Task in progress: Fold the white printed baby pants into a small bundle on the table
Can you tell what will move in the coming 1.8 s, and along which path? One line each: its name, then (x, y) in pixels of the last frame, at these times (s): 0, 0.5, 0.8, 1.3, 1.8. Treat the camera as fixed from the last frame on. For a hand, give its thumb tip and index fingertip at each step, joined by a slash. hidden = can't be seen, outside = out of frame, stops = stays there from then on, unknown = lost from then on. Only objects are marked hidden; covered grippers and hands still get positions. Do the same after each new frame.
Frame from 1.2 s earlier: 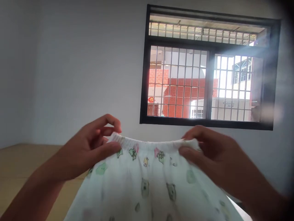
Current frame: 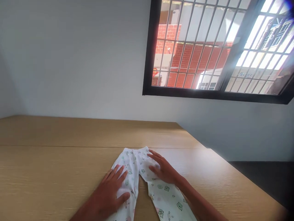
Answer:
white printed baby pants: (143, 178) (141, 180) (142, 183) (153, 182) (146, 182)
left hand: (128, 193)/(128, 172) (116, 199)/(118, 194) (119, 188)/(116, 190) (128, 158)/(126, 159) (135, 201)/(137, 199)
right hand: (150, 166)/(147, 154) (159, 188)/(154, 179) (160, 183)/(160, 185) (161, 158)/(163, 164) (159, 186)/(155, 185)

